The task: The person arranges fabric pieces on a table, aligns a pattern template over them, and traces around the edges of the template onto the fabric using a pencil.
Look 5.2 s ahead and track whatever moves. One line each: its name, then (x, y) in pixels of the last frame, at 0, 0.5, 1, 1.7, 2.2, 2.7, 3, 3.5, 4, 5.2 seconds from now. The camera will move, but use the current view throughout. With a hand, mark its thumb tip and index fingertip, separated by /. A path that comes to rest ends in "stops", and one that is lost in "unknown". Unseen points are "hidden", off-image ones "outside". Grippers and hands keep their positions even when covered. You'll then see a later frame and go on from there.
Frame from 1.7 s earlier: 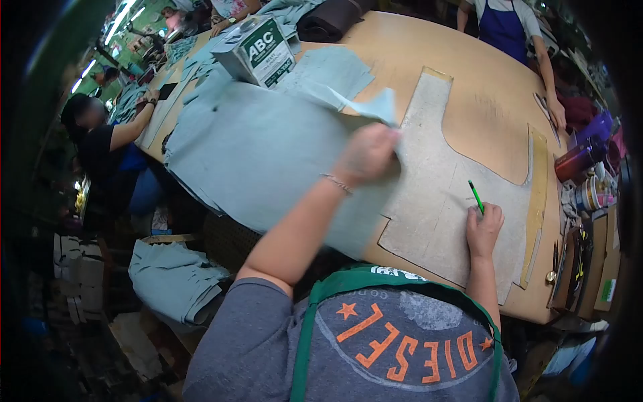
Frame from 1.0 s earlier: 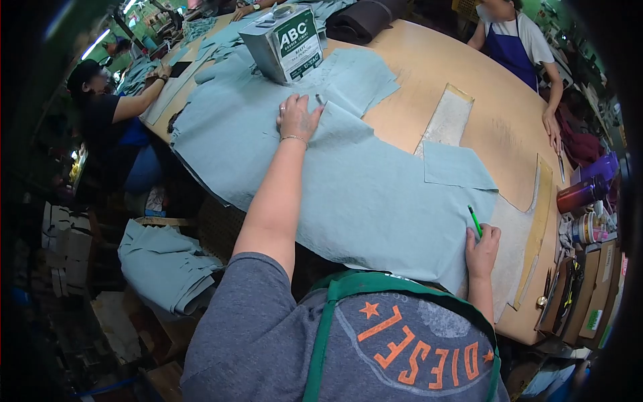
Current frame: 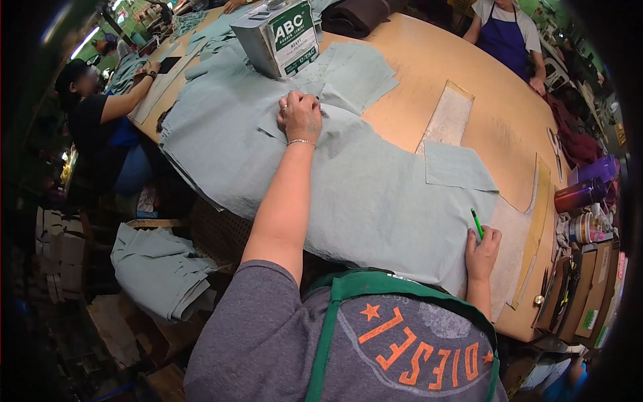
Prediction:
green pencil: (478, 225) (477, 224) (478, 224) (477, 224) (477, 224) (478, 224) (479, 223) (483, 221) (488, 218) (460, 218)
light blue U-shaped fabric piece: (387, 201) (384, 201) (379, 202) (377, 200) (377, 199) (377, 200) (378, 200) (378, 200) (378, 182) (378, 182)
left hand: (318, 109)/(317, 106) (314, 105)/(311, 94) (315, 102)/(314, 99) (306, 85)/(309, 93) (311, 81)/(309, 94) (322, 84)/(316, 96) (321, 88)/(315, 90) (305, 85)/(305, 89) (431, 202)/(429, 203) (430, 226)/(431, 221)

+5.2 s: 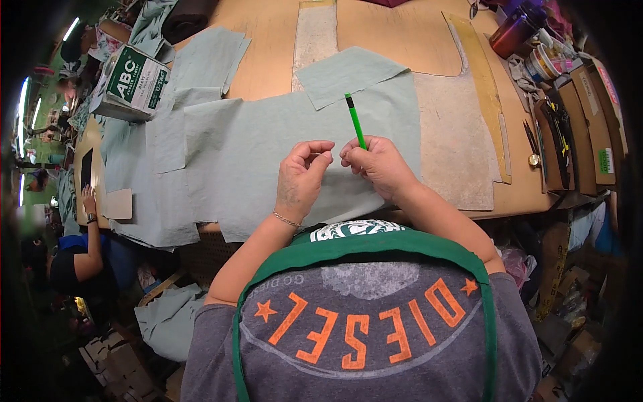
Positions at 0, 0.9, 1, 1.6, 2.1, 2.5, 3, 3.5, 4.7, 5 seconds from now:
green pencil: (357, 125) (360, 128) (363, 128) (366, 127) (363, 131) (425, 174) (432, 124) (464, 38) (404, 209) (443, 145)
light blue U-shaped fabric piece: (299, 133) (299, 133) (299, 133) (299, 133) (299, 133) (299, 133) (310, 139) (344, 123) (350, 139) (343, 142)
left hand: (328, 154)/(330, 148) (328, 163)/(333, 155) (332, 164)/(336, 155) (332, 166)/(333, 156) (333, 167)/(334, 162) (342, 174)/(343, 166) (334, 183)/(325, 157) (334, 180)/(323, 155) (252, 172)/(241, 171) (230, 113)/(232, 129)
right hand: (346, 152)/(342, 156) (342, 156)/(338, 156) (343, 155)/(341, 154) (345, 159)/(345, 152) (343, 162)/(345, 152) (414, 204)/(415, 196) (439, 135)/(445, 127) (463, 54)/(462, 48) (411, 206)/(414, 191) (445, 155)/(456, 144)

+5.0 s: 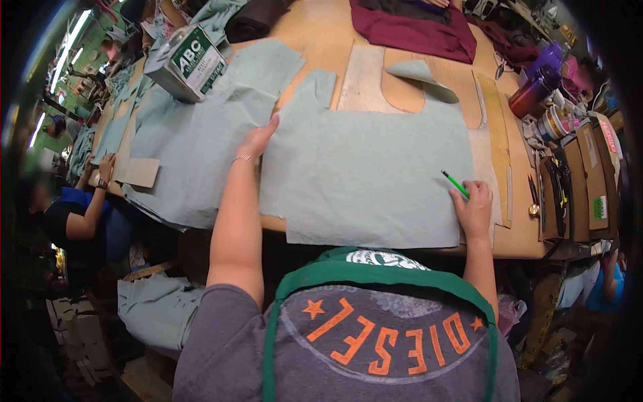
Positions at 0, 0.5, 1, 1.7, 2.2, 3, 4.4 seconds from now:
green pencil: (456, 185) (455, 185) (455, 185) (474, 200) (474, 160) (514, 161) (567, 341)
light blue U-shaped fabric piece: (367, 173) (374, 173) (374, 171) (385, 176) (388, 172) (399, 157) (384, 167)
cardboard pattern template with yellow tape: (482, 161) (482, 161) (482, 161) (482, 161) (499, 151) (494, 189) (567, 203)
left hand: (278, 118)/(272, 135) (323, 83)/(311, 75) (330, 52)/(323, 31) (343, 166)/(329, 136) (346, 95)/(329, 80) unknown
right hand: (456, 194)/(467, 185) (454, 192)/(466, 184) (457, 191)/(470, 186) (471, 208)/(480, 209) (473, 169)/(482, 160) (504, 166)/(506, 166) (573, 294)/(582, 296)

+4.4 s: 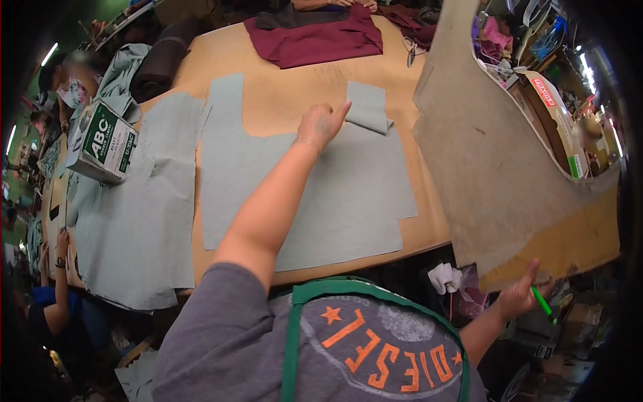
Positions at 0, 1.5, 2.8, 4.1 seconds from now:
green pencil: (544, 305) (543, 396) (399, 152) (405, 156)
light blue U-shaped fabric piece: (311, 196) (307, 182) (305, 128) (305, 128)
cardboard pattern template with yellow tape: (507, 186) (527, 228) (313, 185) (304, 189)
left hand: (351, 110)/(331, 120) (303, 202)/(294, 163) (224, 179)/(213, 167) (234, 195)/(208, 171)
right hand: (536, 263)/(548, 261) (553, 363)/(556, 355) (396, 155)/(413, 153) (399, 166)/(412, 148)

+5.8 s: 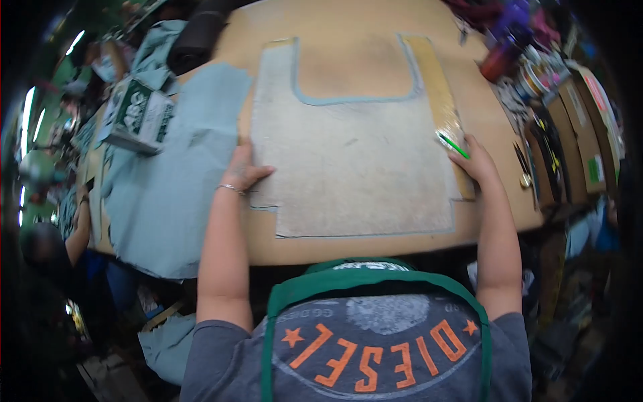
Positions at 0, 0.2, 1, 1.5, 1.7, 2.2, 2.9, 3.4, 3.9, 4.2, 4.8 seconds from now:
green pencil: (454, 146) (455, 146) (455, 147) (451, 149) (451, 149) (451, 154) (495, 139) (283, 201) (281, 198) (298, 199) (303, 201)
left hand: (273, 170)/(252, 137) (273, 169)/(248, 136) (272, 170)/(248, 139) (271, 171)/(251, 140) (271, 171)/(249, 140) (266, 170)/(247, 139) (259, 183)/(249, 147) (261, 199)/(268, 144) stops
right hand: (451, 156)/(465, 135) (452, 157)/(467, 134) (452, 156)/(467, 133) (450, 158)/(466, 139) (450, 158)/(467, 137) (453, 170)/(465, 135) (478, 141)/(476, 135) (261, 199)/(267, 202) (260, 200)/(269, 204) (275, 199)/(282, 204) (279, 199)/(287, 206)

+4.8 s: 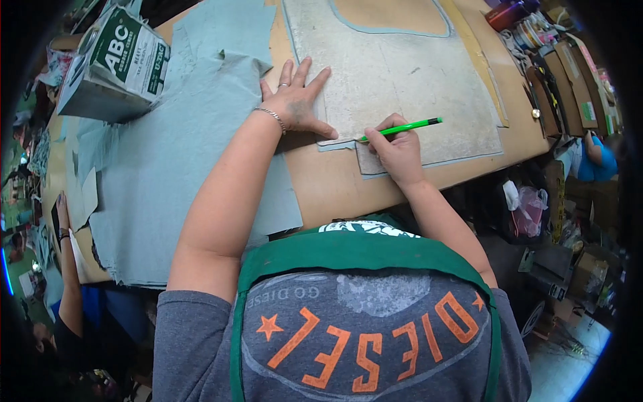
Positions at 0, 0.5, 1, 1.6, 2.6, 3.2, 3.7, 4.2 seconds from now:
green pencil: (400, 129) (422, 170) (442, 157) (524, 139) (418, 160) (537, 150) (521, 142) (517, 175)
right hand: (365, 130)/(377, 138) (390, 171)/(397, 173) (417, 165)/(423, 165) (506, 144)/(511, 143) (393, 166)/(401, 166) (522, 142)/(524, 145) (509, 131)/(509, 134) (509, 156)/(515, 155)

